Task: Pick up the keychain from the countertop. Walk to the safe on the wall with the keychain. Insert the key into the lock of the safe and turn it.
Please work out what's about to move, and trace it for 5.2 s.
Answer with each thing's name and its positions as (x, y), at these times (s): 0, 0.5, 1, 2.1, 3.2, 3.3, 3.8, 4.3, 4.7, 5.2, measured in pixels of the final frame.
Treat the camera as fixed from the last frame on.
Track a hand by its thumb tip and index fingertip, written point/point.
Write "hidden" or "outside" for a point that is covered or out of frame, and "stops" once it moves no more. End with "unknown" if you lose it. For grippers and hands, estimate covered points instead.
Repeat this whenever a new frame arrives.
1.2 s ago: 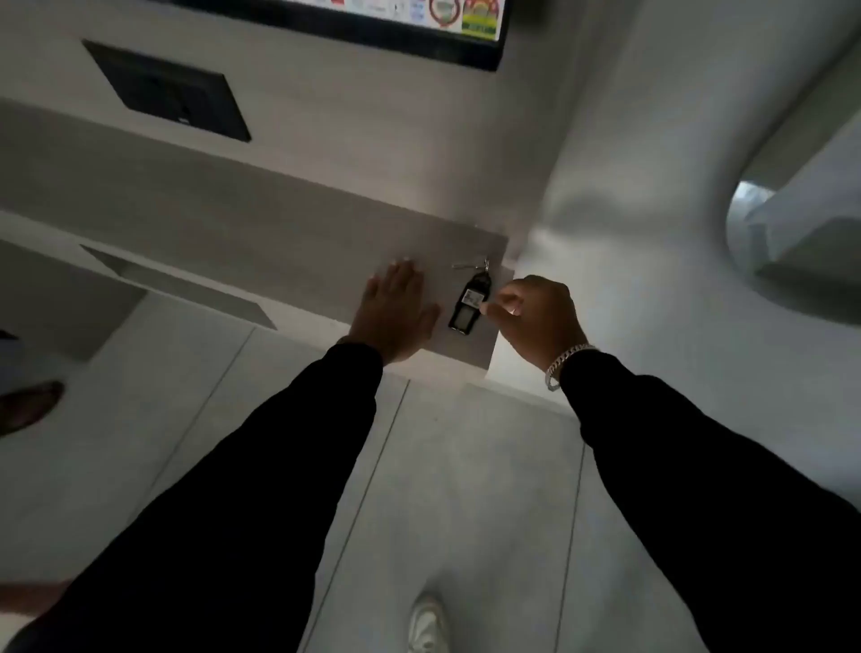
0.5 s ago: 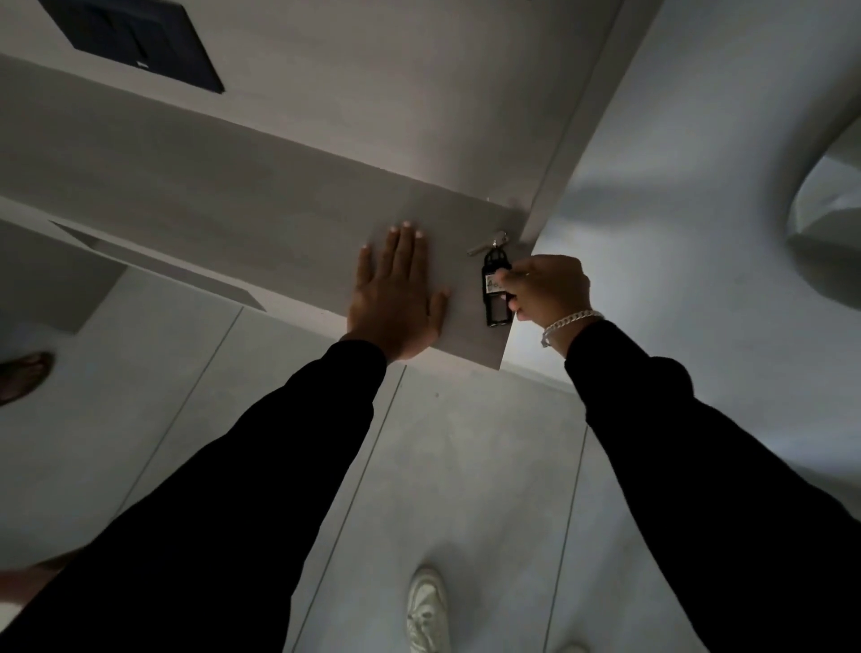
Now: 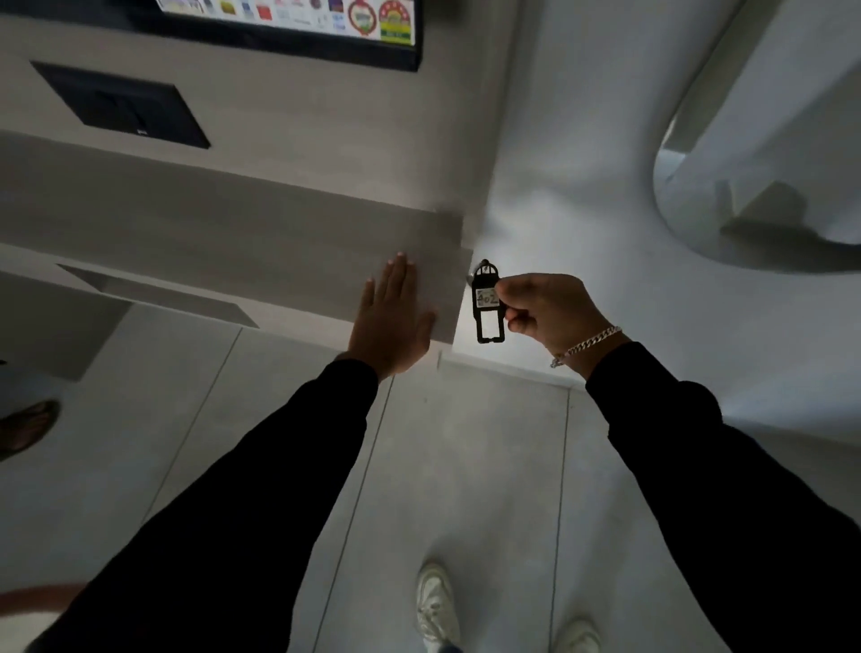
black keychain tag with key: (487, 300) outside outside outside hidden hidden hidden hidden hidden hidden
left hand: (430, 309)/(405, 267) (755, 369)/(734, 279) outside outside unknown
right hand: (496, 290)/(496, 294) outside outside outside unknown

